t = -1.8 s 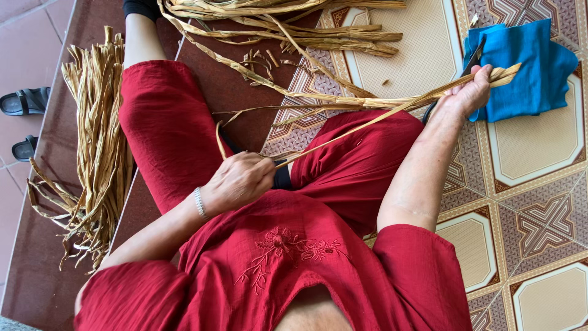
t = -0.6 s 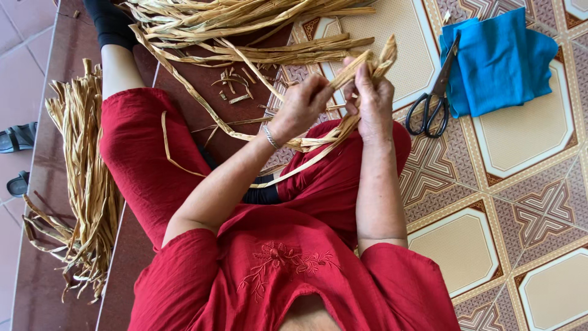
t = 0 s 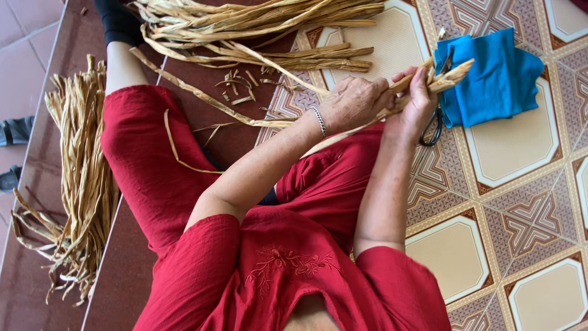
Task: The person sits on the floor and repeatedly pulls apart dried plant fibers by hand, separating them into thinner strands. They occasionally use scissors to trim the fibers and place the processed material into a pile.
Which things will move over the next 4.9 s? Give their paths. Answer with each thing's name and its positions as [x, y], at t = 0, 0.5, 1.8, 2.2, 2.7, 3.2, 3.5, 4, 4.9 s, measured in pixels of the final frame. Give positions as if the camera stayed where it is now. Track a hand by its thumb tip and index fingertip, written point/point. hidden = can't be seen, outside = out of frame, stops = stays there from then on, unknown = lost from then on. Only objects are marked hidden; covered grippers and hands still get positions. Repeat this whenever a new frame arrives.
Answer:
bundle of dried plant fibers: [317, 121] [316, 114] [350, 110] [339, 114] [334, 114] [328, 115] [302, 98] [319, 103] [330, 109]
left hand: [389, 95]/[380, 98] [375, 116]/[366, 118] [218, 192]/[217, 185] [285, 88]/[291, 78] [337, 67]/[337, 59] [361, 76]/[359, 82] [367, 89]/[358, 93] [326, 136]/[318, 136] [256, 231]/[247, 231]
right hand: [427, 71]/[413, 73] [435, 71]/[431, 70] [468, 75]/[455, 76] [438, 68]/[424, 69] [418, 58]/[400, 62] [385, 57]/[377, 57] [401, 53]/[391, 53] [420, 57]/[412, 57] [430, 52]/[429, 57]

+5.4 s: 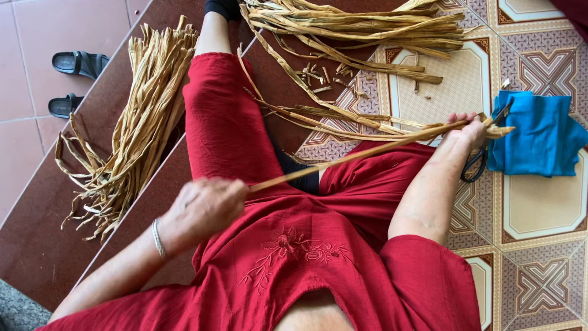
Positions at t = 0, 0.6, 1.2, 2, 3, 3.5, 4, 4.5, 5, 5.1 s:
bundle of dried plant fibers: [377, 129] [370, 133] [374, 130] [351, 116] [364, 137] [366, 141] [354, 135] [351, 134] [328, 126] [328, 127]
left hand: [240, 192]/[234, 195] [376, 92]/[375, 91] [411, 94]/[407, 88] [436, 103]/[426, 103] [351, 176]/[344, 173] [252, 199]/[245, 199] [344, 97]/[353, 91] [390, 85]/[384, 87] [424, 108]/[416, 105] [428, 103]/[422, 100]
right hand: [478, 114]/[475, 116] [471, 106]/[467, 112] [463, 89]/[451, 91] [461, 91]/[456, 90] [482, 130]/[476, 128] [498, 144]/[491, 141] [475, 113]/[461, 111] [444, 98]/[437, 97] stops

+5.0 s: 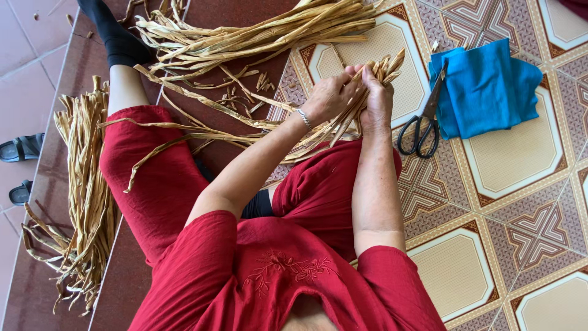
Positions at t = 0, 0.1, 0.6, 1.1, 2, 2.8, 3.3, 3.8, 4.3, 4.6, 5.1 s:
bundle of dried plant fibers: [271, 135] [272, 135] [280, 119] [309, 125] [332, 104] [323, 112] [299, 107] [297, 108] [297, 104] [315, 100] [318, 102]
left hand: [357, 84]/[350, 82] [359, 78]/[354, 75] [342, 121]/[336, 121] [322, 168]/[316, 169] [235, 142]/[237, 132] [330, 22]/[326, 27] [363, 77]/[359, 71] [384, 60]/[378, 68] [376, 91]/[369, 97] [349, 122]/[343, 122] [310, 166]/[304, 167]
right hand: [367, 68]/[362, 67] [369, 68]/[363, 67] [413, 64]/[406, 67] [422, 63]/[415, 68] [451, 55]/[442, 57] [417, 43]/[407, 45] [403, 37]/[395, 33] [399, 39]/[391, 40] [420, 51]/[414, 50] [428, 54]/[422, 56] [430, 54]/[424, 56]

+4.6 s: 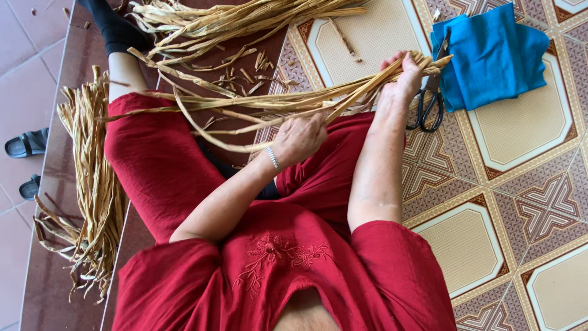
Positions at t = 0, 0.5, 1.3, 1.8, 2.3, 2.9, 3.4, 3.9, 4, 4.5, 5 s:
bundle of dried plant fibers: [294, 102] [296, 105] [302, 101] [294, 111] [292, 106] [266, 109] [262, 110] [266, 100] [269, 98] [296, 98] [310, 109]
left hand: [324, 127]/[319, 126] [282, 173]/[277, 174] [211, 116]/[215, 96] [288, 23]/[288, 10] [290, 13]/[290, 7] [307, 93]/[308, 79] [342, 47]/[343, 52] [346, 65]/[343, 77] [340, 77]/[338, 85] [287, 135]/[286, 135] [266, 186]/[263, 186]
right hand: [411, 51]/[404, 52] [414, 49]/[408, 51] [425, 41]/[417, 43] [395, 38]/[391, 53] [388, 30]/[376, 38] [366, 31]/[362, 32] [352, 30]/[350, 32] [380, 30]/[379, 29] [392, 30]/[389, 28] [418, 28]/[427, 25] [428, 19]/[473, 13]

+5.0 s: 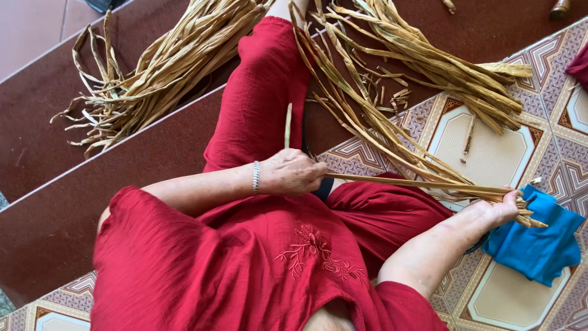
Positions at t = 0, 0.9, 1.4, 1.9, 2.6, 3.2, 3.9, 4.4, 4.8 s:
bundle of dried plant fibers: [395, 152] [482, 184] [500, 151] [255, 36] [192, 79] [174, 65] hidden hidden hidden
left hand: [321, 178]/[319, 176] [411, 191]/[448, 166] [422, 148]/[433, 136] [158, 68]/[147, 66] [186, 108]/[172, 97] [202, 79]/[195, 66] [412, 94]/[416, 85] [380, 150]/[379, 144] [391, 144]/[399, 126]
right hand: [527, 172]/[555, 197] outside outside outside [375, 48]/[372, 49] [370, 99]/[362, 99] [470, 144]/[461, 140] [458, 126]/[447, 117] [451, 122]/[448, 119]

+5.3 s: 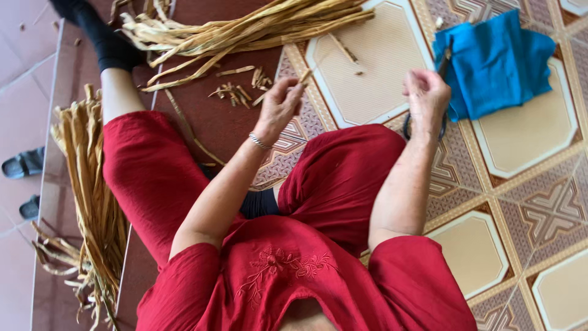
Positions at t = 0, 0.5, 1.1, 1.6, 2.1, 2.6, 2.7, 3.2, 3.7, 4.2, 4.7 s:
black-handled scissors: [439, 83] [420, 95] [345, 131] [322, 133] [434, 97] [423, 100] [415, 105] stops
single dried fiber strand: [225, 165] [216, 167] [210, 166] [213, 164] [211, 169] [222, 169] [229, 161] [277, 143] [299, 137] [304, 129] [295, 107]
left hand: [300, 89]/[305, 87] [293, 91]/[296, 89] [287, 74]/[293, 74] [296, 82]/[302, 81] [275, 97]/[284, 87] [292, 98]/[300, 99] [300, 93]/[310, 99] [312, 107]/[317, 123] [290, 143]/[295, 156] [263, 173]/[267, 174] [217, 160]/[220, 153]
right hand: [404, 76]/[410, 73] [410, 114]/[432, 103] [370, 148]/[346, 114] [335, 144]/[322, 121] [422, 98]/[428, 99] [412, 103]/[423, 92] [375, 92]/[372, 86] [356, 56]/[343, 58] [385, 30]/[381, 36] [394, 22]/[391, 24] [412, 8]/[400, 11]

